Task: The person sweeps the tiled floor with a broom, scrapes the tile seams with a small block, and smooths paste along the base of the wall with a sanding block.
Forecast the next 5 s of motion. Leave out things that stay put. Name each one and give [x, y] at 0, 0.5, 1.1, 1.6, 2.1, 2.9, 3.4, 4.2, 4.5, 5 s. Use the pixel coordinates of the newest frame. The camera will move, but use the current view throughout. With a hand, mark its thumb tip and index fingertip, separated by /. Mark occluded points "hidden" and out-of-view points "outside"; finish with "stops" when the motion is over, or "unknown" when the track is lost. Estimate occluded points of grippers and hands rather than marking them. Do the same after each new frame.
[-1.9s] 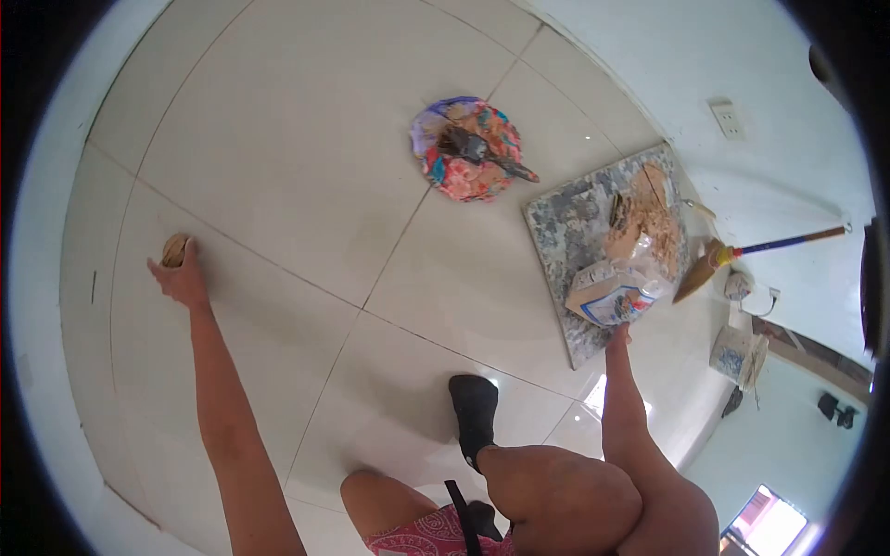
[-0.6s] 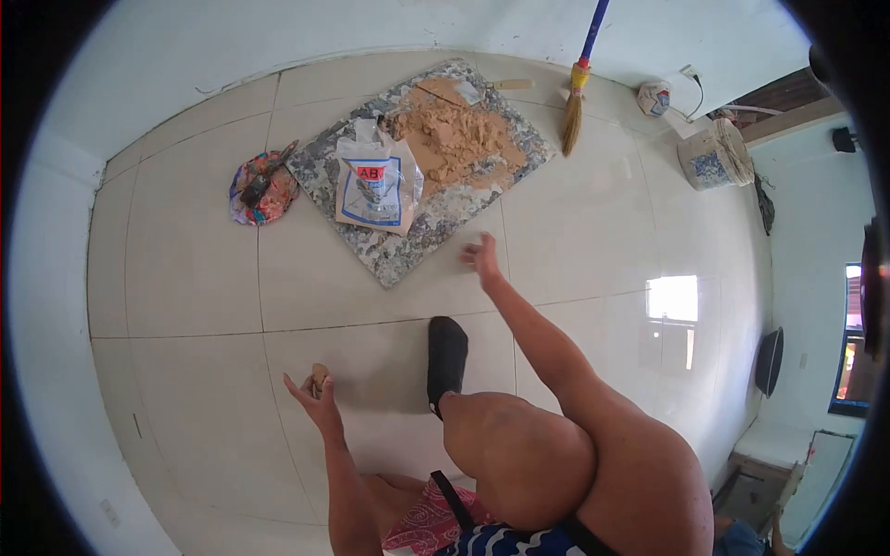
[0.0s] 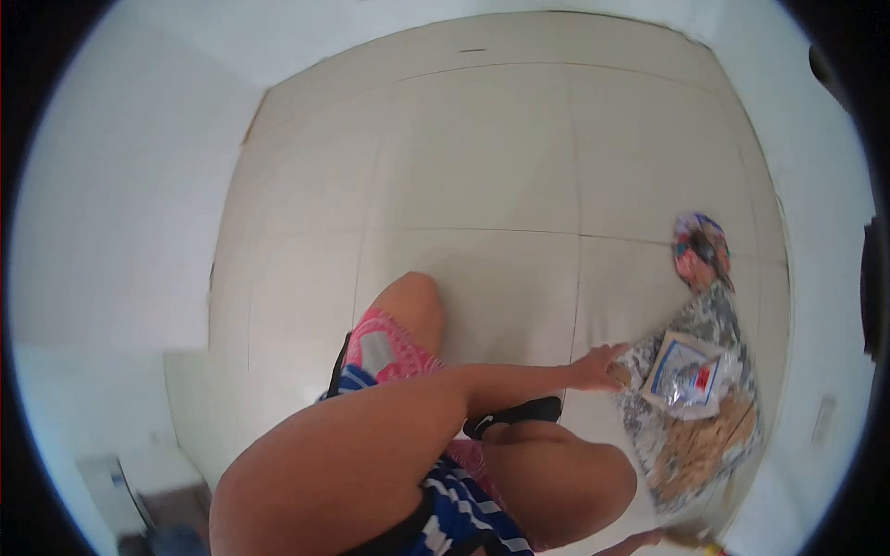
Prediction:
small paste-covered scraper block: [619, 373] hidden hidden hidden hidden [389, 505] [383, 521] [351, 538] outside outside
mottled square mixing board with paste, bag and trowel: [691, 403] [694, 408] [676, 410] [676, 416] [677, 431] [681, 399] stops
left hand: [609, 387]/[619, 340] [638, 396]/[643, 352] [635, 376]/[643, 327] [625, 393]/[636, 338] [622, 444]/[625, 391] [406, 508]/[353, 488] [398, 524]/[346, 511] [390, 536]/[275, 521] outside outside

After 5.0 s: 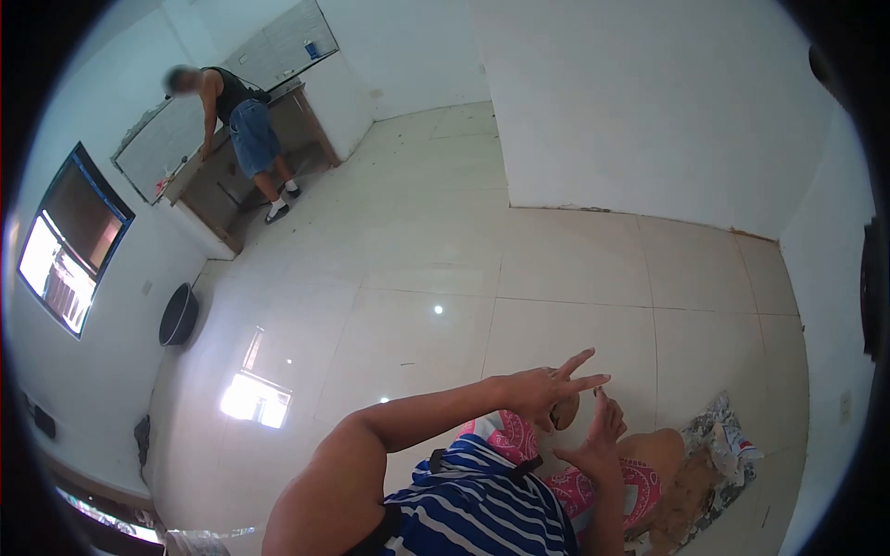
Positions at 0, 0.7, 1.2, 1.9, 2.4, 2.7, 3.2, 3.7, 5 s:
small paste-covered scraper block: [563, 410] [586, 419] [547, 378] [541, 398] [537, 393] [495, 378] [503, 378] [537, 389] [588, 374]
left hand: [548, 428]/[609, 375] [566, 437]/[626, 394] [541, 410]/[560, 334] [533, 421]/[568, 352] [530, 415]/[568, 355] [500, 403]/[502, 331] [507, 400]/[503, 329] [532, 415]/[551, 338] [578, 366]/[573, 373]
right hand: [556, 453]/[601, 392] [567, 444]/[611, 395] [698, 294]/[741, 278] [534, 433]/[553, 370] [546, 418]/[564, 352] [530, 303]/[546, 256] [551, 401]/[563, 343] [537, 422]/[545, 366] [581, 400]/[613, 341]

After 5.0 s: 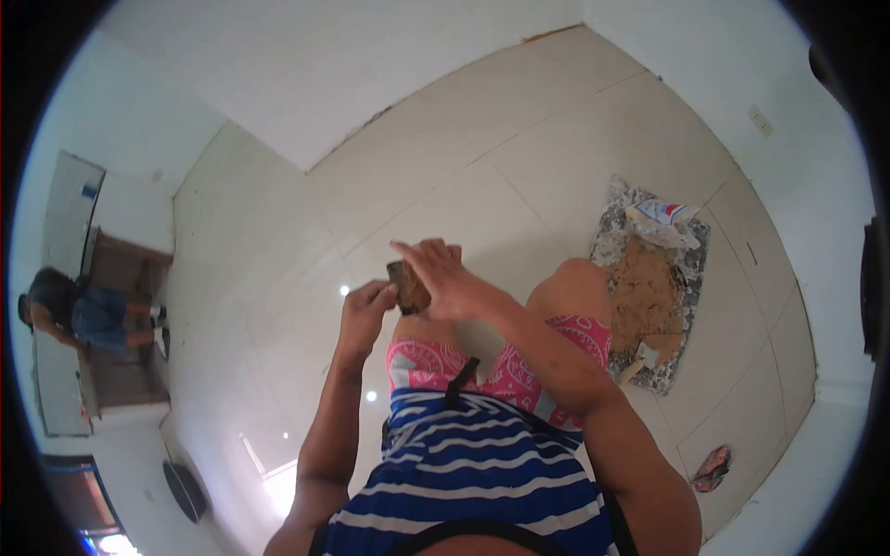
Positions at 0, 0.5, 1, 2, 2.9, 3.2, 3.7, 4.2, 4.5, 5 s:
small paste-covered scraper block: [409, 286] [403, 285] [398, 286] [336, 267] [640, 259] [642, 254] [624, 214] [606, 168] [612, 156] [591, 151]
left hand: [392, 288]/[399, 294] [386, 277]/[394, 278] [386, 278]/[384, 278] [326, 275]/[329, 268] [632, 255]/[639, 254] [637, 254]/[643, 253] [619, 212]/[619, 211] [601, 161]/[603, 163] [605, 146]/[608, 147] [589, 145]/[595, 151]
right hand: [426, 311]/[398, 242] [417, 309]/[392, 247] [425, 316]/[394, 260] [576, 174]/[585, 176] [558, 254]/[577, 246] [557, 254]/[565, 251] [576, 221]/[581, 220] [571, 213]/[585, 211] stops

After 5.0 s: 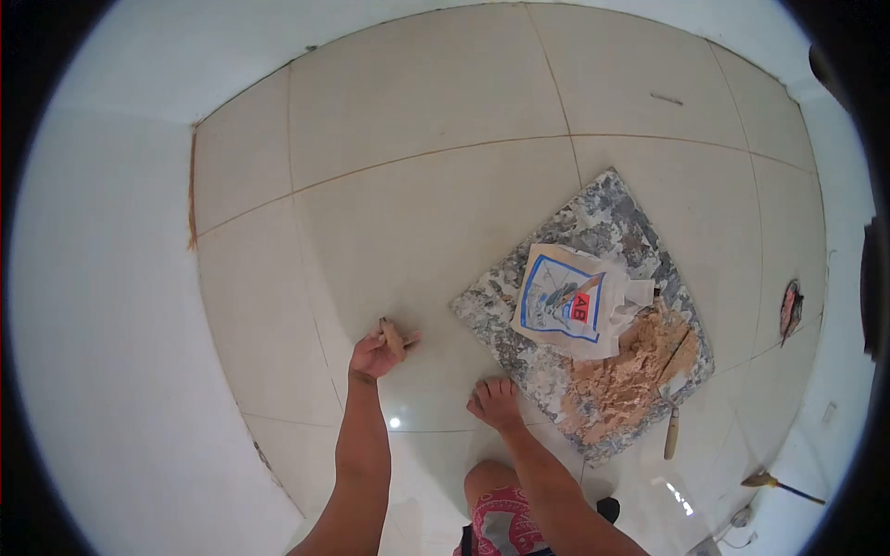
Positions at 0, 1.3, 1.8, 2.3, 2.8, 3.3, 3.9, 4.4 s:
small paste-covered scraper block: [392, 338] [377, 357] [283, 295] [275, 208] [285, 209] [295, 223] [288, 238] [285, 228]
left hand: [381, 339]/[393, 322] [360, 363]/[370, 345] [274, 301]/[280, 284] [274, 213]/[274, 203] [284, 215]/[283, 203] [290, 226]/[292, 217] [285, 241]/[288, 229] [282, 242]/[288, 236]
right hand: [473, 399]/[480, 387] [467, 395]/[477, 382] [417, 316]/[429, 319] stops

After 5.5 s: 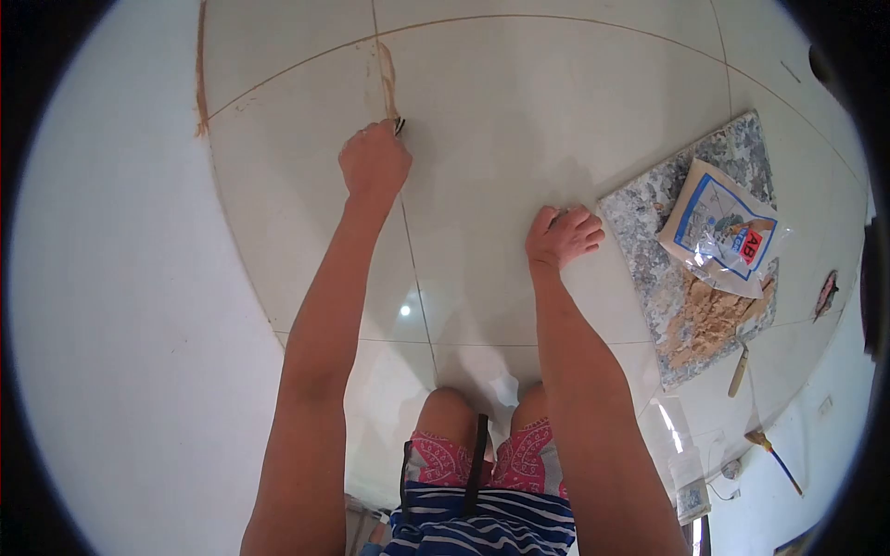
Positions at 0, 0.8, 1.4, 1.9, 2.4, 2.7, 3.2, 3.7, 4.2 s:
small paste-covered scraper block: [398, 126] [389, 56] [386, 92] [377, 168] [409, 247] [421, 292] [421, 188] [416, 309] [417, 289]
left hand: [389, 129]/[387, 122] [380, 66]/[388, 49] [371, 102]/[383, 84] [373, 184]/[384, 169] [404, 262]/[414, 252] [412, 298]/[416, 288] [409, 198]/[419, 186] [407, 310]/[417, 298] [420, 298]/[420, 289]
right hand: [554, 211]/[571, 215] [555, 211]/[572, 212] [554, 211]/[572, 212] [553, 210]/[572, 212] [554, 209]/[571, 215] [552, 232]/[567, 229] [541, 264]/[559, 256] stops

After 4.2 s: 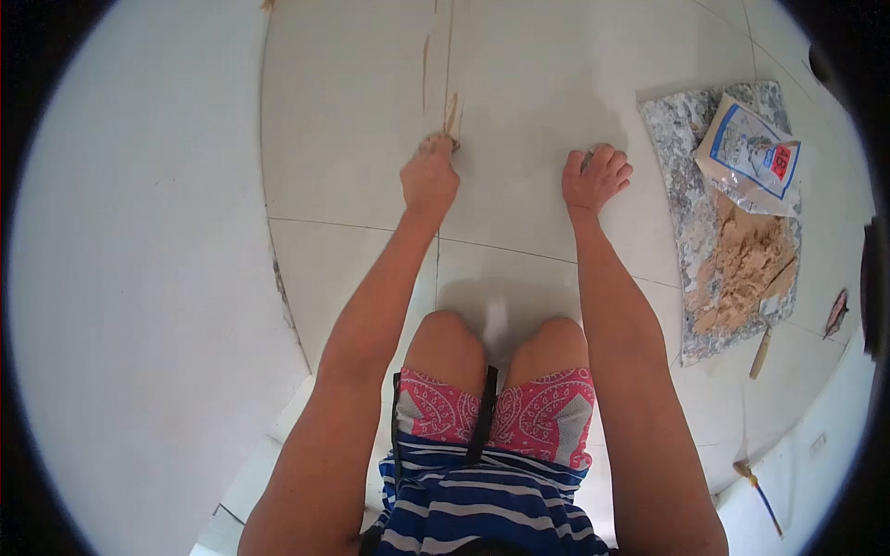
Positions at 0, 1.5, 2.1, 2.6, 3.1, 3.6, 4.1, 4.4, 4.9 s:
small paste-covered scraper block: [445, 143] [437, 123] [426, 145] [432, 135] outside [412, 107] [399, 196] [411, 224] [515, 349]
left hand: [446, 155]/[449, 145] [437, 137]/[451, 129] [424, 157]/[440, 152] [419, 140]/[434, 127] outside [416, 118]/[428, 103] [395, 196]/[394, 185] [395, 233]/[396, 214] [503, 358]/[493, 340]
right hand: [580, 153]/[595, 149] [581, 154]/[596, 151] [581, 154]/[596, 152] [582, 153]/[597, 151] [577, 151]/[593, 149] [576, 151]/[594, 152] [573, 150]/[594, 152] [575, 150]/[592, 153] [694, 270]/[686, 272]

